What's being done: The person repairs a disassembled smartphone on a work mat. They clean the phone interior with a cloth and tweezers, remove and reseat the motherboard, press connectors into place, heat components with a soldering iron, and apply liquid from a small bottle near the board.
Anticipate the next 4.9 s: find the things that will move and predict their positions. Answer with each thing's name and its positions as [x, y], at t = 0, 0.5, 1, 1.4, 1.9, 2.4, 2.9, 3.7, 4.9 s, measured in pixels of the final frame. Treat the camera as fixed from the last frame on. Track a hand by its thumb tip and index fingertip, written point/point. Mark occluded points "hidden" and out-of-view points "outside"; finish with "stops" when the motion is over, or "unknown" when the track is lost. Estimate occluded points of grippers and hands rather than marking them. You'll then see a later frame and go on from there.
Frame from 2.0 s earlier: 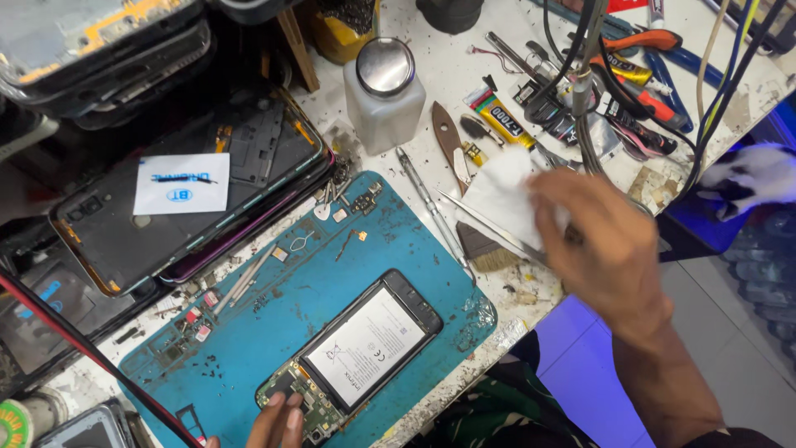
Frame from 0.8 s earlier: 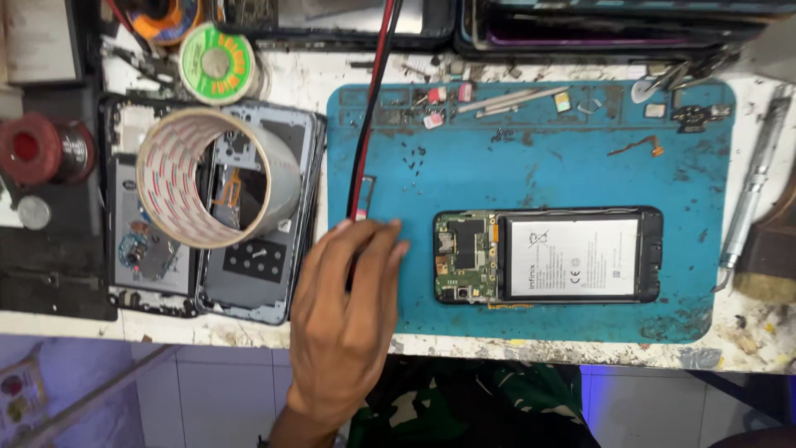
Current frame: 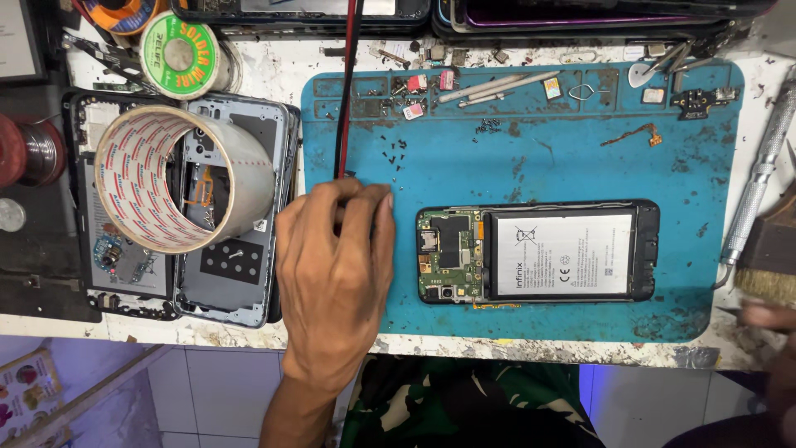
cream-handled screwdriver: hidden [770, 342] [657, 385] [634, 385] [607, 385] [595, 385] [561, 356] [530, 390] [452, 296]
opened Infinix smartphone with green board and white battery: [539, 253] [539, 253] [539, 253] [539, 253] [539, 253] [539, 253] [546, 257] [539, 257] [448, 235]
left hand: [387, 208]/[380, 190] [415, 285]/[393, 294] [473, 369]/[425, 347] [469, 369]/[430, 349] [451, 355]/[428, 343] [436, 344]/[407, 324] [459, 353]/[417, 306] [457, 352]/[425, 307] [433, 358]/[413, 300]
right hand: [771, 341]/[754, 332] [760, 342]/[750, 335] [586, 391]/[608, 355] [571, 399]/[585, 361] [545, 397]/[556, 356] [538, 392]/[563, 346] [503, 364]/[530, 313] [484, 378]/[477, 319] [462, 319]/[446, 295]

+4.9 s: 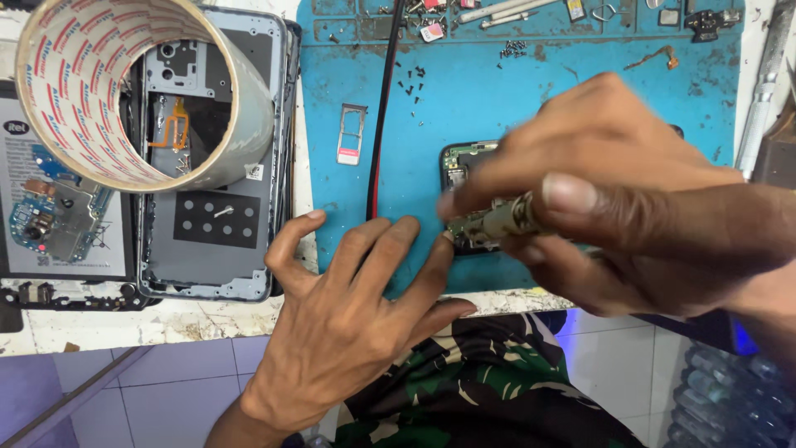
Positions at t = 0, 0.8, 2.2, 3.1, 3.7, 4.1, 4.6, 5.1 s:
cream-handled screwdriver: [510, 218] [519, 242] [485, 208] [589, 34] [633, 203] [627, 217] [615, 227] [618, 240]
opened Infinix smartphone with green board and white battery: [479, 168] [542, 189] [559, 152] [556, 174] stops
left hand: [463, 313]/[438, 251] [462, 308]/[435, 249] [467, 305]/[436, 244] [450, 278]/[420, 231] [457, 254]/[446, 234] [456, 266]/[436, 257] [452, 270]/[435, 256] [444, 267]/[429, 253]
right hand: [516, 249]/[512, 211] [547, 268]/[504, 213] [503, 252]/[515, 162] [541, 93]/[589, 0] [577, 226]/[549, 193] [570, 244]/[546, 205] [552, 260]/[530, 217] [565, 258]/[535, 226]

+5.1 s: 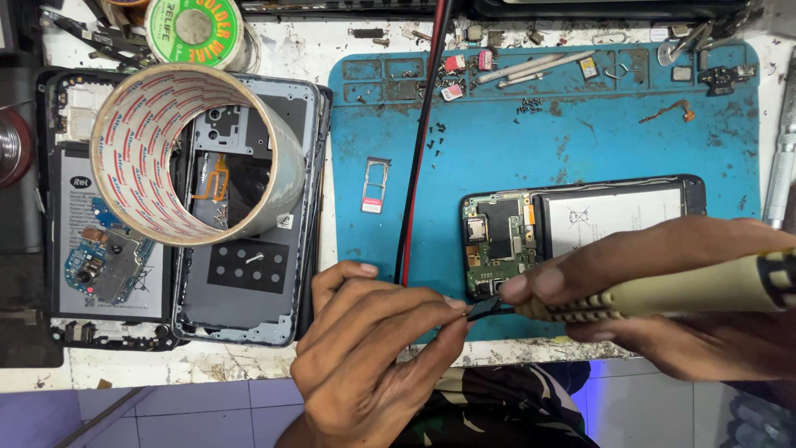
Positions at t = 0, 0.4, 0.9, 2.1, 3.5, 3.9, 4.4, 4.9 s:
cream-handled screwdriver: [647, 296] [647, 312] [684, 244] [711, 278] [694, 299] [693, 299] [680, 330] [676, 295]
left hand: [464, 318]/[449, 305] [461, 320]/[449, 304] [512, 369]/[473, 286] [486, 311]/[499, 283] [529, 362]/[489, 289] [534, 364]/[489, 287] [548, 382]/[493, 280] [549, 395]/[492, 284]
right hand: [591, 312]/[558, 278] [575, 325]/[546, 293] [620, 270]/[608, 221] [690, 293]/[691, 243] [646, 314]/[634, 264] [640, 312]/[628, 263] [611, 345]/[604, 286] [637, 326]/[636, 279]

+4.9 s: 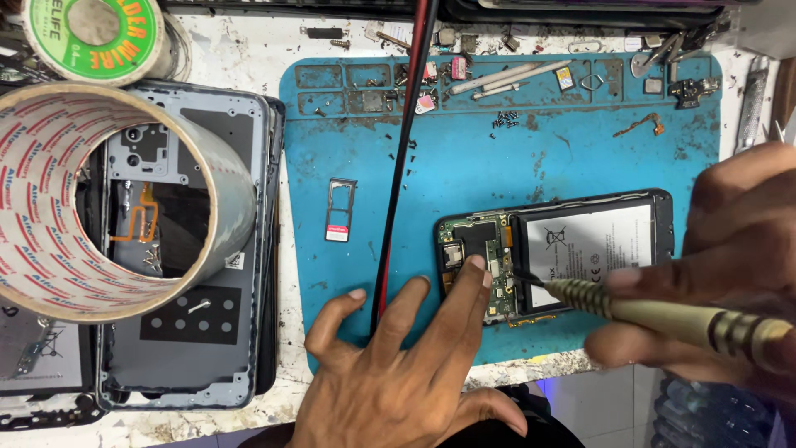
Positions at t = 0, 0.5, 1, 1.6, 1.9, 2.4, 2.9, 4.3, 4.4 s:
cream-handled screwdriver: [653, 316] [651, 321] [633, 287] [600, 248] [611, 128] [607, 139] [636, 258] [628, 291] [629, 293]
left hand: [528, 411]/[467, 298] [527, 412]/[465, 294] [529, 415]/[459, 297] [521, 416]/[466, 284] [521, 431]/[471, 287] [472, 347]/[436, 297] [470, 349]/[444, 322] [452, 340]/[439, 322] [451, 341]/[438, 320]
right hand: [617, 349]/[613, 299] [630, 347]/[634, 289] [605, 341]/[626, 285] [591, 293]/[622, 239] [554, 175]/[656, 67] [550, 189]/[579, 118] [593, 281]/[578, 249] [578, 312]/[568, 261] [579, 313]/[567, 267]

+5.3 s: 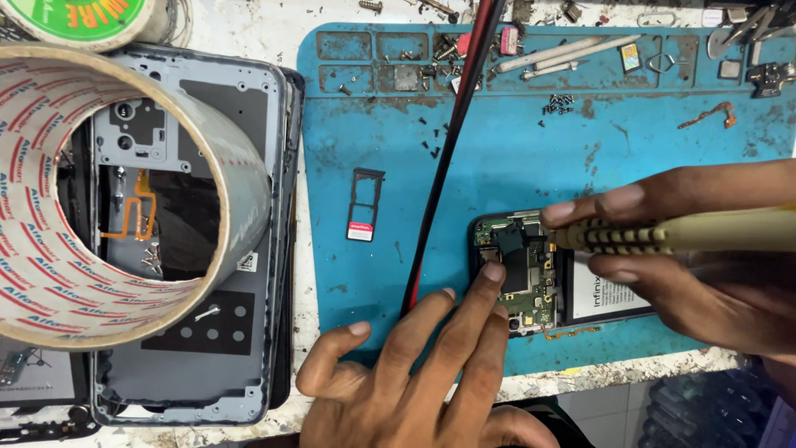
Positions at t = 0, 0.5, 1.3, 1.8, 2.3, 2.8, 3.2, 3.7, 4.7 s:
cream-handled screwdriver: [672, 234] [673, 216] [646, 183] [578, 193] [573, 219] [599, 192] [545, 197] [583, 206] outside
opened Infinix smartphone with green board and white battery: [591, 274] [591, 272] [598, 277] [591, 275] [597, 293] [597, 284] [597, 283] [602, 288] [630, 280]
left hand: [558, 429]/[481, 327] [557, 429]/[478, 331] outside/[493, 288] outside/[497, 282] outside/[497, 276] outside/[496, 277] outside/[493, 277] outside/[488, 276] outside/[486, 276]
right hand: [612, 241]/[623, 191] [618, 217]/[632, 171] [572, 244]/[718, 107] [592, 217]/[721, 139] [577, 227]/[615, 181] [556, 231]/[545, 203] [562, 232]/[573, 226] [579, 230]/[586, 185] [593, 348]/[604, 283]

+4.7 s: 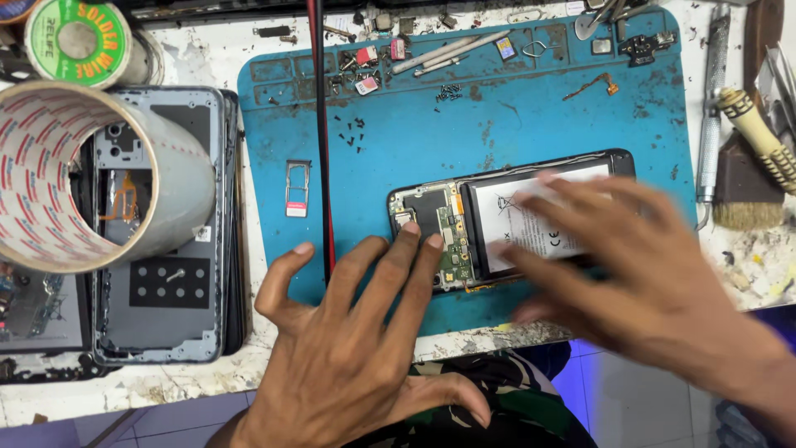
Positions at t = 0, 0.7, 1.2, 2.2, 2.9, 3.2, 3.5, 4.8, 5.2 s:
opened Infinix smartphone with green board and white battery: [512, 221] [513, 224] [509, 225] [508, 225] [512, 226] [511, 223] [514, 227] [495, 230] [495, 230]
left hand: [494, 411]/[420, 245] [482, 389]/[423, 258] [473, 384]/[426, 264] [475, 385]/[428, 266] [481, 392]/[428, 267] [485, 397]/[428, 267] [482, 400]/[428, 261] [374, 322]/[370, 294] unknown
right hand: [547, 315]/[537, 246] [496, 333]/[469, 266] [478, 309]/[467, 222] [486, 281]/[466, 215] [486, 291]/[469, 230] [492, 275]/[469, 218] [487, 263]/[467, 200] [627, 330]/[619, 308] outside

